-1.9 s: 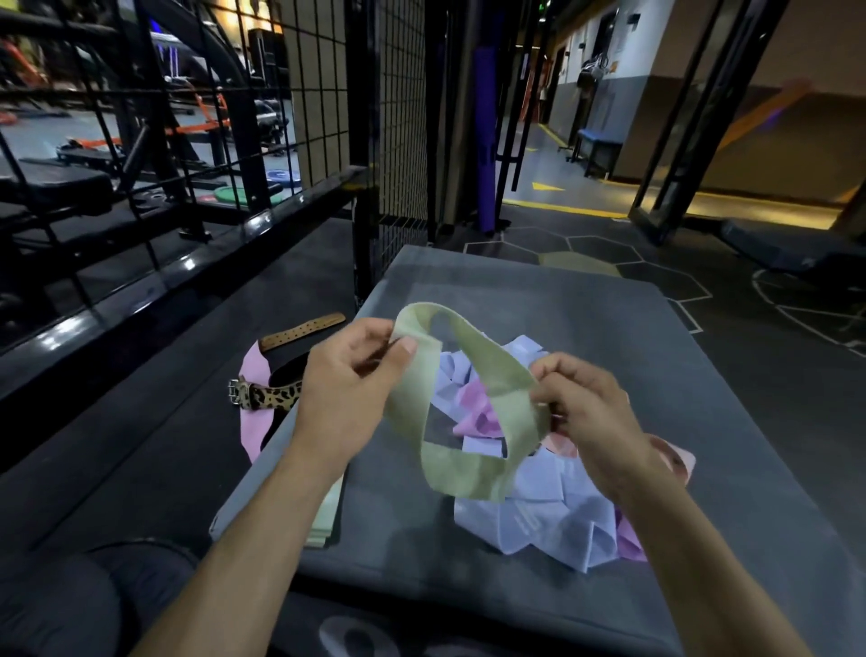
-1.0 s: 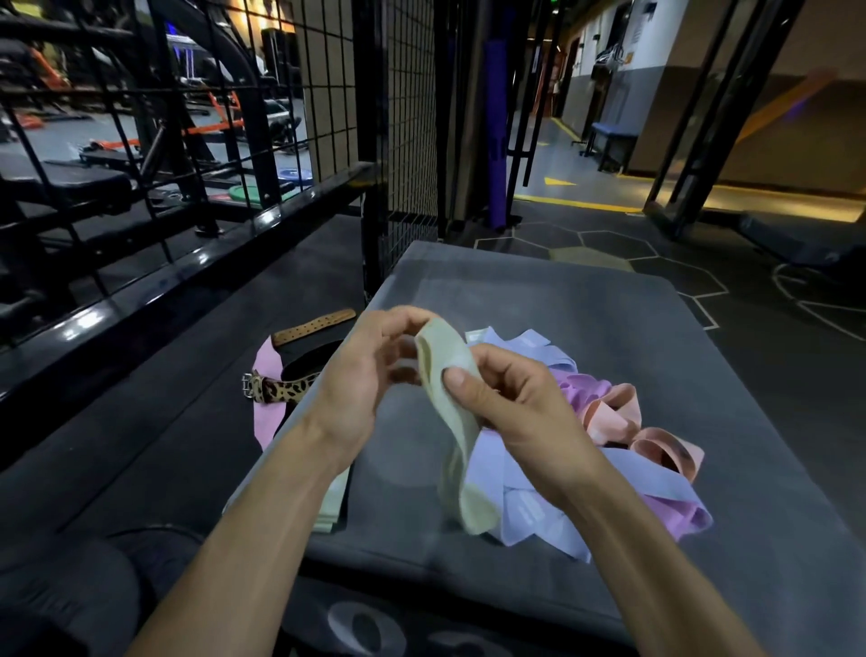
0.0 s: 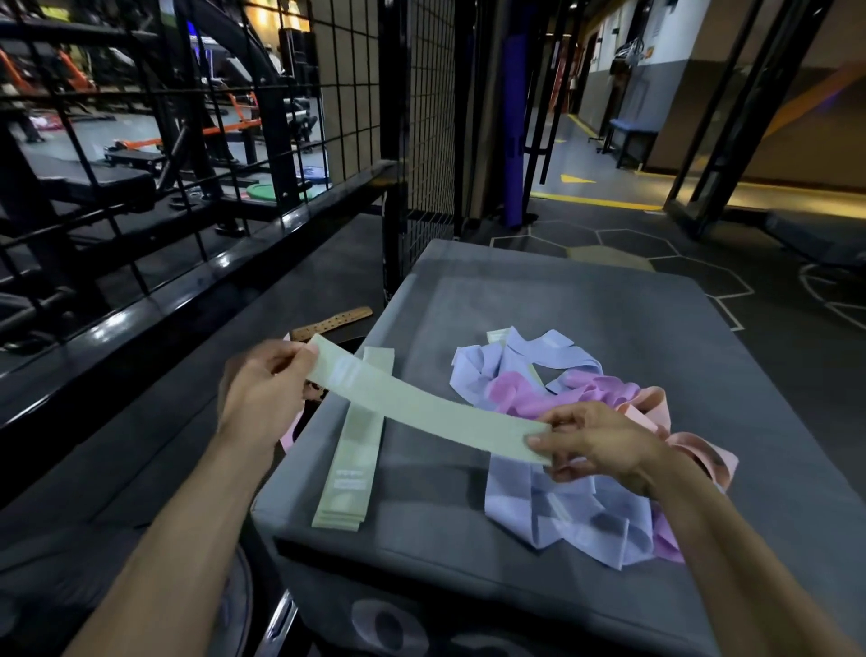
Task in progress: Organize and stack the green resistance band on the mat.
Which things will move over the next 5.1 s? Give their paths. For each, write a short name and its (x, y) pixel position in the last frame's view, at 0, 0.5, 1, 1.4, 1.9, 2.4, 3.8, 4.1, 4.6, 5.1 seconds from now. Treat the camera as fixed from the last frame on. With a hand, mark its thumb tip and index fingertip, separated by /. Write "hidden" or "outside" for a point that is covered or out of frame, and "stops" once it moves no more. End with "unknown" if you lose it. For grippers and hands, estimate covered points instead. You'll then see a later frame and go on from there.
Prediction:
green resistance band: (426, 413) (431, 426) (399, 379) (372, 396) (366, 408) (366, 419) (353, 418) (354, 414) stops
left hand: (309, 346)/(314, 354) (337, 403)/(336, 410) (332, 451)/(324, 450) (347, 484)/(350, 474) (324, 488)/(342, 488) (313, 494)/(335, 502) (334, 528)/(336, 488) (335, 519)/(340, 487) (367, 459)/(359, 460) (412, 444)/(410, 448)
right hand: (526, 448)/(529, 444) (517, 378)/(527, 379) (449, 308)/(450, 305) (382, 330)/(380, 327) (374, 345)/(375, 341) (375, 355)/(378, 351) (344, 516)/(355, 486) (345, 506)/(356, 489) (470, 379)/(463, 390) (534, 376)/(545, 383)

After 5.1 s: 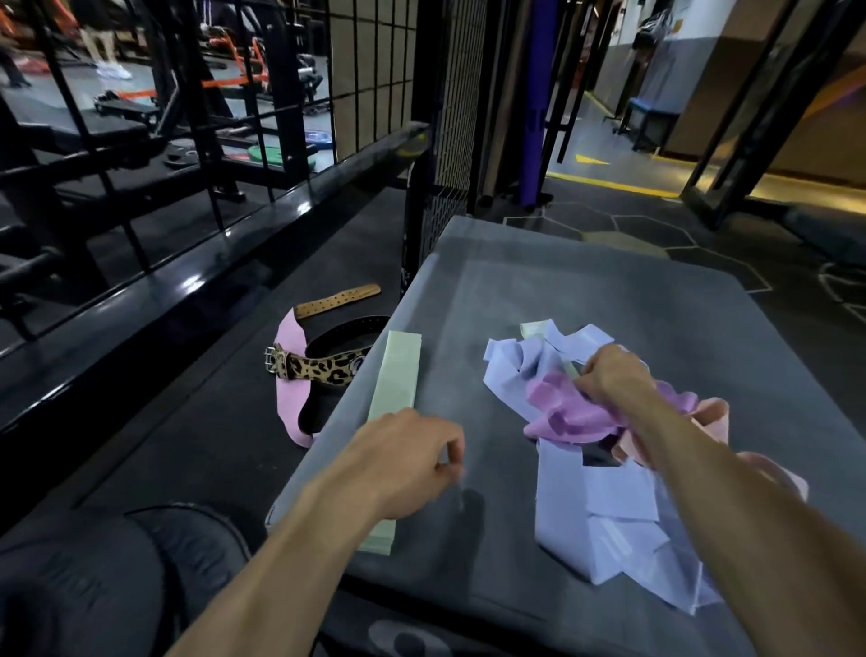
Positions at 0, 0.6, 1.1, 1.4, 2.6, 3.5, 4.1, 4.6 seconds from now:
green resistance band: (536, 331) (567, 351) (700, 332) (732, 371) (577, 449) (563, 436) (475, 428) (406, 404)
left hand: (458, 459)/(455, 463) (503, 466)/(493, 464) (580, 450)/(583, 460) (689, 437)/(645, 334) (474, 411)/(477, 413) (476, 490)/(450, 525) (394, 504)/(365, 526) (386, 494)/(354, 500)
right hand: (579, 378)/(590, 385) (630, 334)/(633, 341) (740, 287)/(734, 278) (763, 333)/(738, 306) (671, 427)/(656, 399) (669, 367)/(659, 376) (575, 341)/(569, 337) (429, 314)/(430, 309)

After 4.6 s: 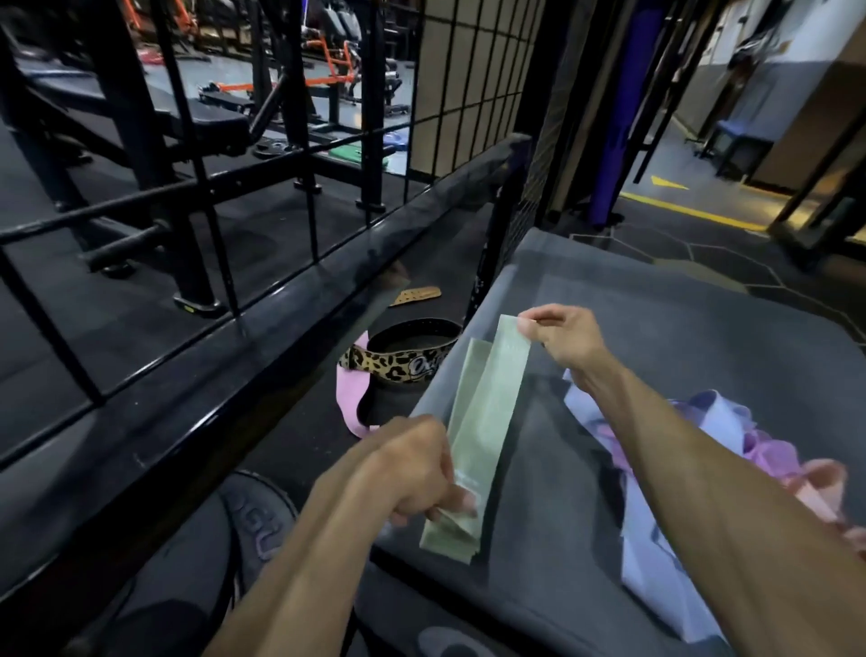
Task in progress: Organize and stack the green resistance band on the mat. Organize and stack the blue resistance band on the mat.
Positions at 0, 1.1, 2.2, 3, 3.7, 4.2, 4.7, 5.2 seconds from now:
green resistance band: (490, 413) (468, 433) (474, 409) (480, 438) (534, 427) stops
blue resistance band: (582, 402) (582, 402) (582, 402) (582, 402) (582, 402) (582, 402) (614, 387) (711, 402)
blue resistance band: hidden hidden hidden (662, 556) (662, 556) (662, 556) (778, 592) (769, 592)
tangled bunch of pastel resistance bands: (744, 454) (744, 454) (744, 454) (744, 454) (744, 454) (744, 454) outside outside
left hand: (478, 502)/(444, 501) (458, 502)/(452, 500) (492, 465)/(488, 431) (450, 471)/(439, 454) (571, 464)/(563, 436) (601, 452)/(631, 408) (609, 414)/(609, 421) (733, 352)/(753, 350)
right hand: (519, 327)/(520, 322) (467, 333)/(481, 342) (477, 363)/(499, 378) (502, 496)/(510, 488) (679, 532)/(676, 472) (697, 560)/(680, 501) (838, 524)/(836, 513) outside

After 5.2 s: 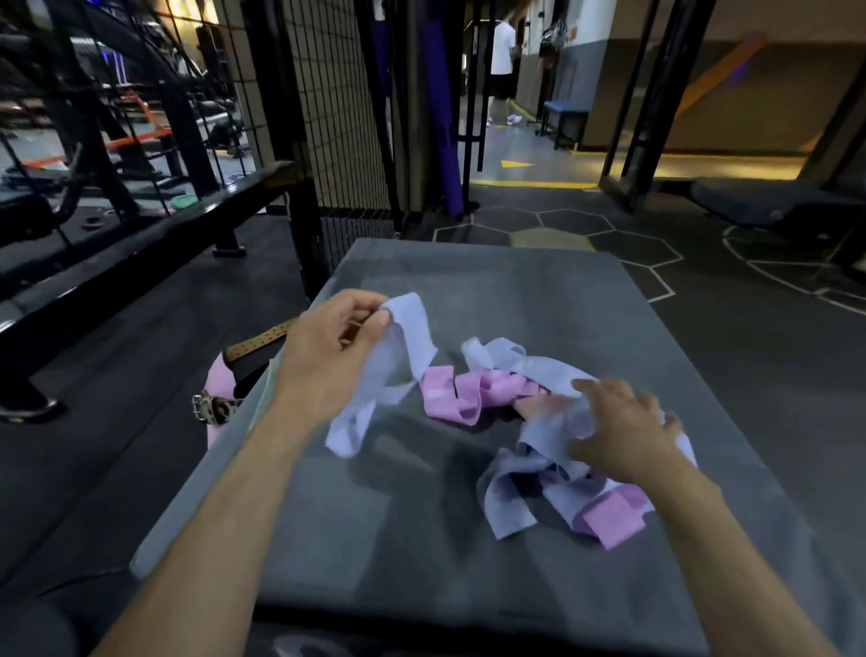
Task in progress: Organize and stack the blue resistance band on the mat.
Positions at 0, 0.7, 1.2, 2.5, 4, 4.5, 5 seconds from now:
blue resistance band: (392, 359) (360, 399) (372, 421) (339, 429) (338, 472) stops
blue resistance band: (498, 356) (498, 356) (498, 356) (498, 356) (494, 334) (420, 335) (397, 454)
tangled bunch of pastel resistance bands: (575, 454) (602, 443) stops
left hand: (383, 315)/(390, 310) (324, 324)/(346, 324) (340, 340)/(356, 332) (336, 313)/(338, 315) (474, 311)/(477, 310) (436, 225)/(447, 213) (322, 335)/(358, 315)
right hand: (572, 439)/(573, 384) (407, 390)/(402, 354) (404, 347)/(403, 333) (354, 529)/(344, 499) (489, 444)/(483, 433) (518, 369)/(505, 361) (394, 388)/(389, 401)

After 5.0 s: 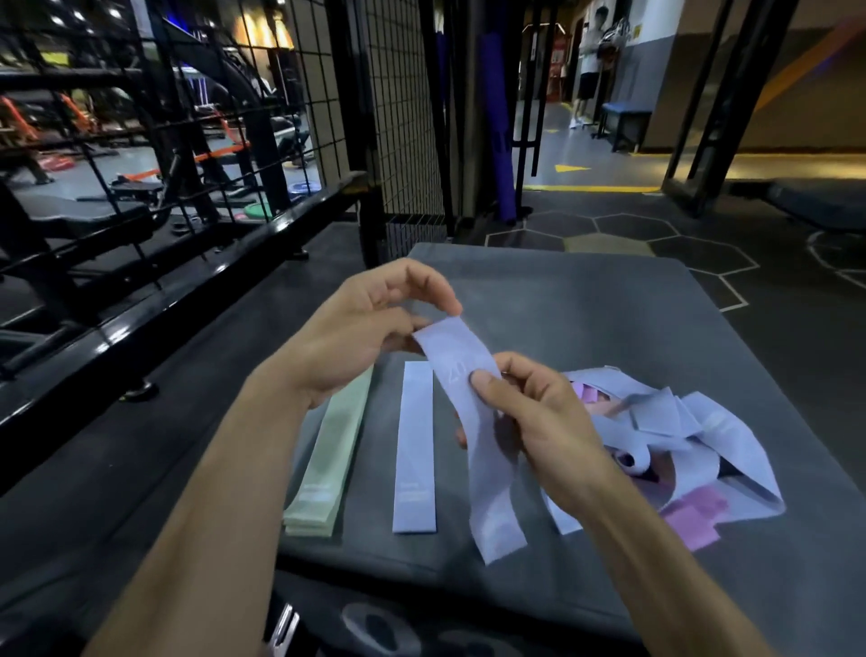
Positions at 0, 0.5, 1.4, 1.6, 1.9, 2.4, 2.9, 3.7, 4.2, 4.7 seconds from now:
blue resistance band: (484, 433) (459, 434) (419, 431) (414, 425) (411, 426) (411, 431) (412, 433) (413, 454) stops
blue resistance band: (562, 515) (562, 515) (562, 515) (562, 515) (562, 515) (562, 515) (562, 515) (562, 515) (585, 460) (583, 411)
blue resistance band: (656, 420) (656, 420) (656, 420) (656, 420) (656, 420) (656, 420) (656, 420) (656, 420) (623, 444) (543, 414)
left hand: (411, 328)/(445, 310) (421, 326)/(428, 321) (400, 340)/(413, 342) (405, 339)/(416, 341) (404, 349)/(418, 352) (403, 359)/(417, 360) (399, 367)/(416, 370) (554, 437)/(568, 413) (593, 416)/(599, 414) (537, 358)/(546, 361)
right hand: (475, 377)/(471, 389) (466, 384)/(450, 395) (441, 517)/(427, 489) (426, 502)/(413, 474) (416, 505)/(408, 468) (418, 507)/(416, 462) (414, 507)/(421, 457) (573, 426)/(569, 436) (652, 413)/(623, 405) (584, 392)/(584, 372)

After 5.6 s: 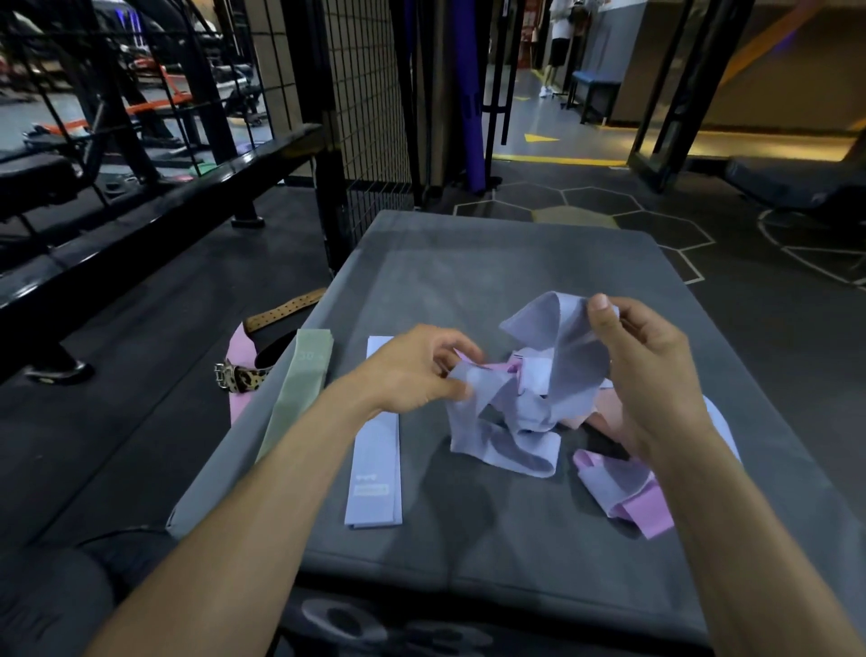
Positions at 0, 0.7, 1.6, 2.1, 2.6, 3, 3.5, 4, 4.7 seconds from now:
blue resistance band: (562, 352) (564, 411) (507, 371) (466, 383) (392, 423) (376, 418) (375, 428) stops
blue resistance band: (490, 427) (530, 433) stops
left hand: (470, 392)/(481, 363) (526, 405)/(518, 336) (454, 294)/(448, 318) (413, 288)/(415, 294) (378, 307)/(377, 307) (378, 319)/(380, 321) (371, 335)/(379, 339) (373, 362)/(364, 358) (371, 481)/(370, 471)
right hand: (598, 294)/(576, 314) (590, 293)/(568, 296) (515, 372)/(503, 380) (472, 408)/(463, 402) (424, 512)/(413, 483) (385, 489)/(374, 445) (376, 492)/(375, 446) (426, 489)/(411, 468) (395, 519)/(402, 493)

